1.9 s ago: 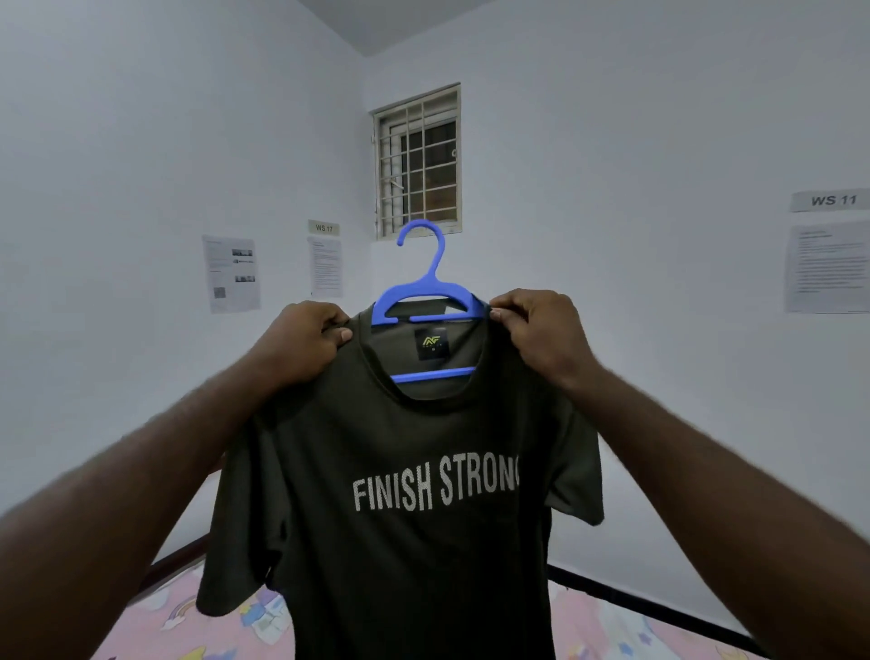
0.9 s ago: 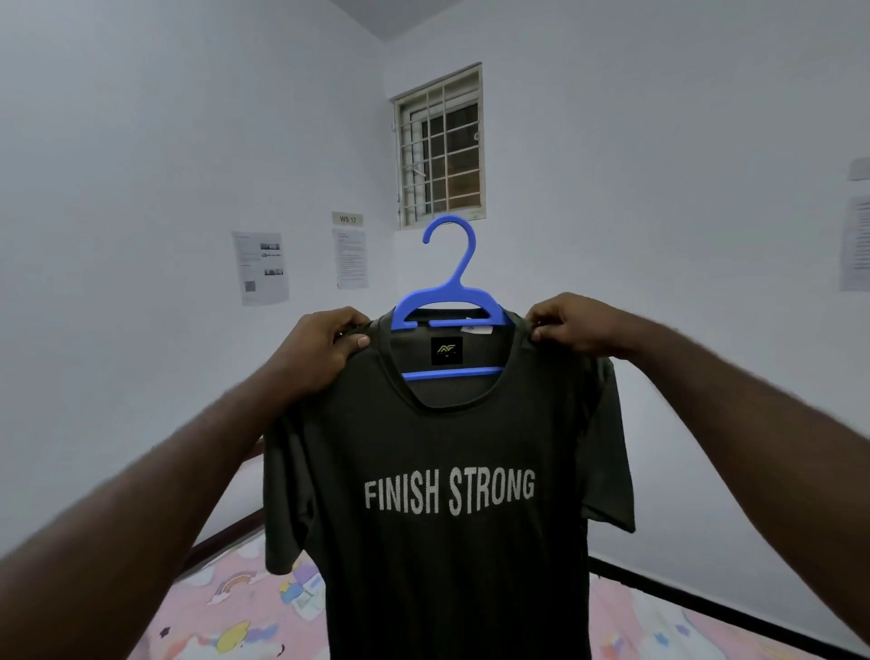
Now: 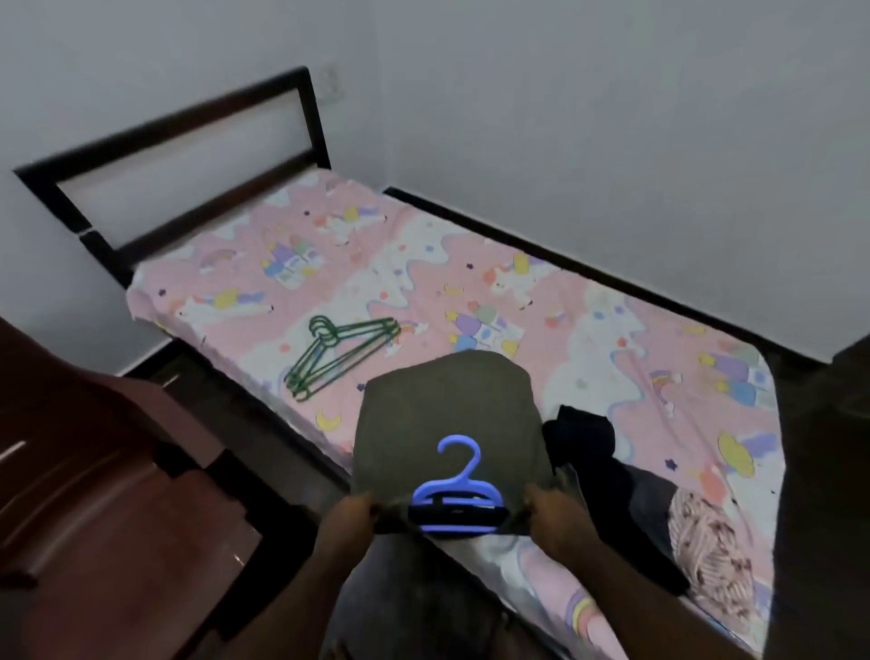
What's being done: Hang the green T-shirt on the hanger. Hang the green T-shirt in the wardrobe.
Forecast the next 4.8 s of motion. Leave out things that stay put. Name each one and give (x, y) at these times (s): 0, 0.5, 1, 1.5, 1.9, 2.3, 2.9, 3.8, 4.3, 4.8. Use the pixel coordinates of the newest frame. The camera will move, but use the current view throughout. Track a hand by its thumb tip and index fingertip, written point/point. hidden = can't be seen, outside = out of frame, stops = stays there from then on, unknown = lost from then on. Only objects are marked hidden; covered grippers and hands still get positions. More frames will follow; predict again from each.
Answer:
green T-shirt: (449, 429) (471, 399) (480, 439) (461, 457) outside outside hidden hidden hidden hidden
blue plastic hanger: (458, 487) (478, 364) (492, 517) (445, 486) outside hidden hidden hidden hidden hidden
left hand: (374, 512)/(380, 510) (377, 380)/(385, 374) (399, 533)/(410, 512) (356, 555)/(362, 535) outside unknown
right hand: (537, 526)/(529, 516) (567, 374)/(549, 371) (574, 538)/(564, 541) (544, 481)/(538, 483) (143, 617)/(113, 616) outside unknown

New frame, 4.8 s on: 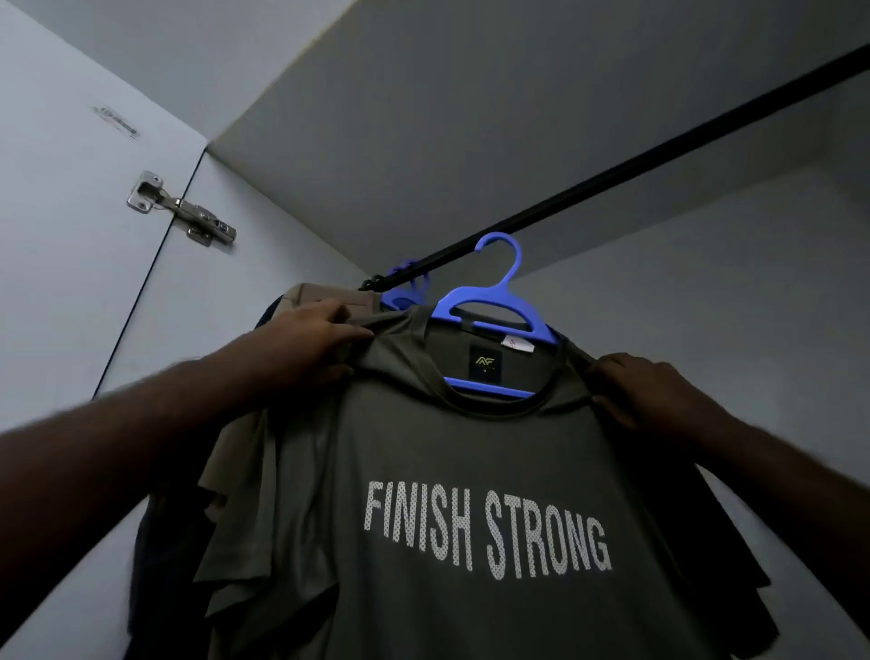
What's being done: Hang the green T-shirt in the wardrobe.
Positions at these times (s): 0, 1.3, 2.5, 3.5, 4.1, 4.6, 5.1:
green T-shirt: (483, 538) (407, 442) (392, 492) (430, 533) (420, 537) (404, 529) (405, 542)
blue plastic hanger: (495, 295) (434, 288) (433, 296) stops
left hand: (352, 372)/(374, 330) (342, 291)/(345, 271) (210, 318)/(199, 341) (381, 459)/(315, 362) (286, 474)/(292, 467) (298, 460)/(294, 465) (260, 494)/(266, 496)
right hand: (585, 402)/(586, 374) (486, 378)/(489, 371) (312, 375)/(304, 342) (374, 319)/(372, 330) (428, 394)/(437, 410) (350, 307)/(372, 315) (361, 348)/(383, 352)

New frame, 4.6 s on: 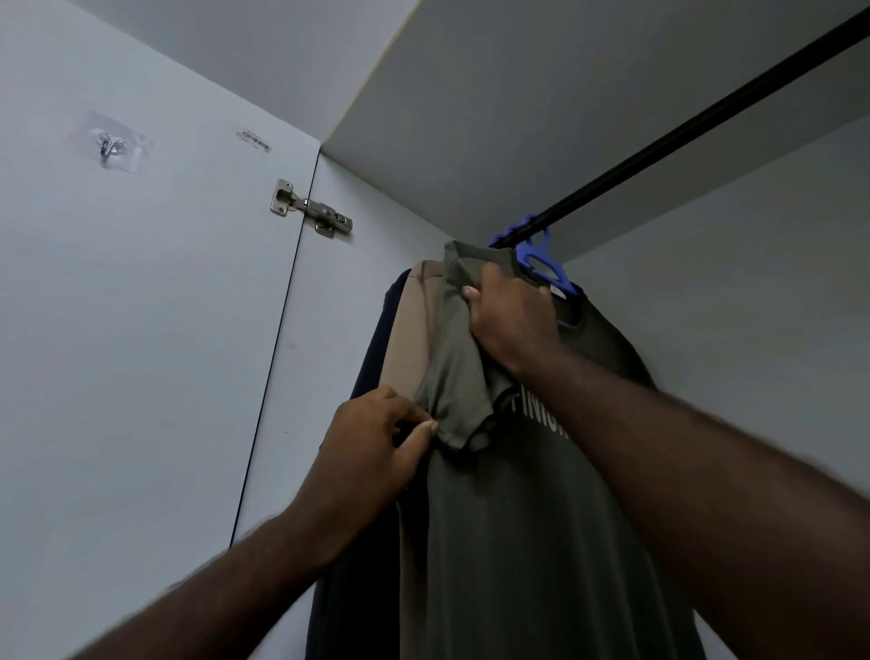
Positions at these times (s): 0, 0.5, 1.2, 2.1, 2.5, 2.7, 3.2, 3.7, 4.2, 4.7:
green T-shirt: (537, 483) (537, 497) (533, 485) (529, 452) (527, 431) (531, 435) (533, 431) (546, 452) (526, 478) (544, 537)
left hand: (437, 419)/(433, 423) (407, 447)/(412, 449) (520, 424)/(490, 359) (654, 368)/(634, 390) (651, 376)/(646, 386) (658, 374)/(656, 391) (687, 333)/(682, 369) (672, 362)/(684, 353) (594, 418)/(586, 393) (555, 567)/(553, 565)
right hand: (465, 279)/(485, 285) (476, 318)/(496, 321) (541, 363)/(553, 362) (675, 400)/(686, 418) (706, 385)/(690, 387) (684, 380)/(688, 407) (724, 366)/(725, 349) (709, 449)/(727, 423) (720, 491)/(684, 468) (691, 553)/(684, 535)

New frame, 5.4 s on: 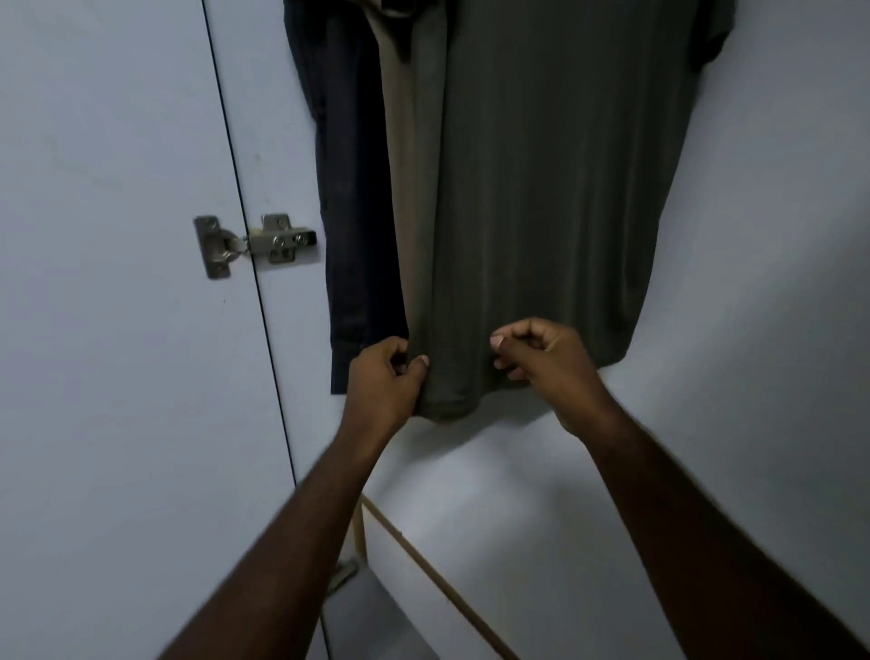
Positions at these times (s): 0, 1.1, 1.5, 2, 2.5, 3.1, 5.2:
green T-shirt: (537, 177) (511, 193) (532, 172) (531, 177) (539, 181) (546, 179) (549, 184)
left hand: (422, 356)/(420, 358) (358, 383)/(355, 377) (363, 389)/(361, 360) (366, 389)/(370, 368) (333, 376)/(341, 379) (367, 378)/(380, 373) (364, 406)/(369, 402)
right hand: (496, 342)/(492, 342) (579, 347)/(579, 352) (646, 353)/(645, 351) (673, 354)/(672, 341) (690, 386)/(694, 382) (697, 366)/(701, 354) (704, 368)/(696, 373)

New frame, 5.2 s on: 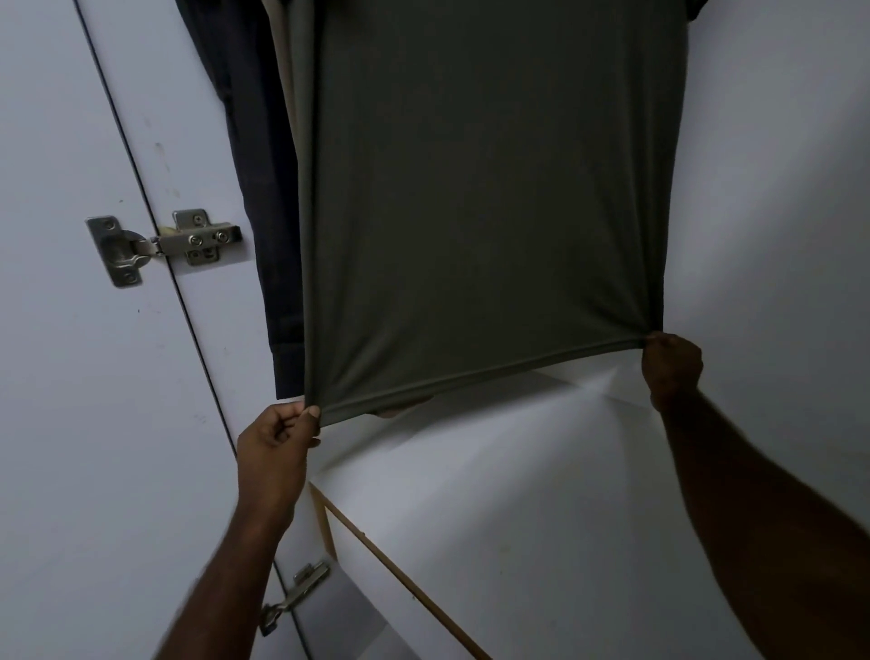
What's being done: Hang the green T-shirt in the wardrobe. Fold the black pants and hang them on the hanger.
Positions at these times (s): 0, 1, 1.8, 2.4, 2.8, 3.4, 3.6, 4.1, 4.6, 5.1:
green T-shirt: (483, 163) (419, 330) hidden hidden hidden hidden hidden hidden hidden hidden
left hand: (310, 409)/(316, 404) (410, 585)/(419, 556) outside unknown
right hand: (653, 340)/(647, 345) (551, 637)/(644, 615) unknown

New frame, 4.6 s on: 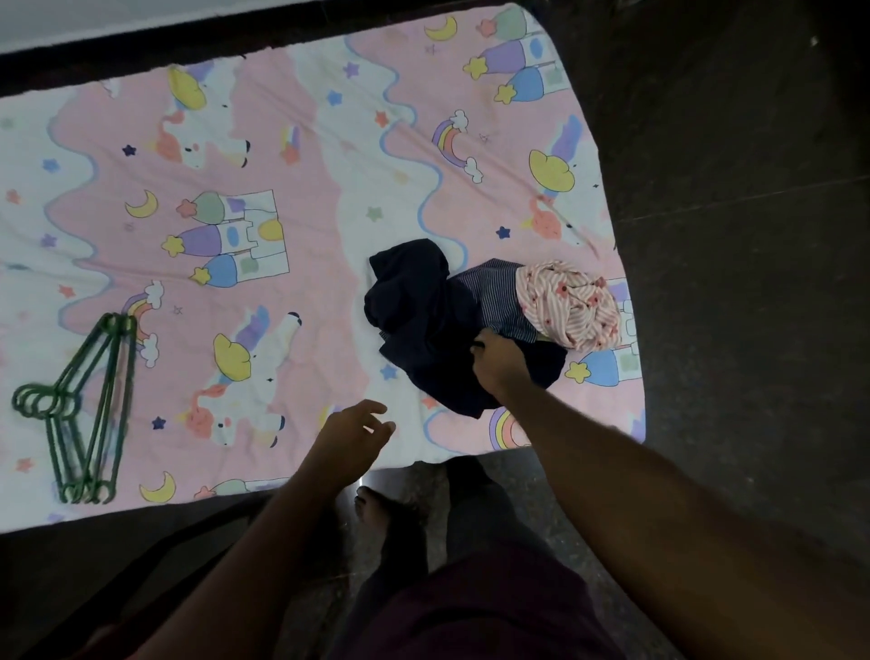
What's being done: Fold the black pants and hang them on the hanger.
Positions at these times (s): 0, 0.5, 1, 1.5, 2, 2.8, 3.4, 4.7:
black pants: (438, 333) (434, 334) (398, 374) (300, 409) (281, 429) (182, 510) (210, 458) (147, 482)
left hand: (391, 422)/(386, 413) (402, 368)/(403, 365) (287, 382)/(317, 389) (6, 555)/outside (6, 599)/(11, 610) outside (65, 540)/(75, 556) outside
right hand: (480, 346)/(480, 347) (406, 396)/(400, 390) (323, 364)/(350, 393) (345, 302)/(330, 322) (279, 449)/(292, 468) (293, 414)/(308, 404) outside/(24, 642) outside

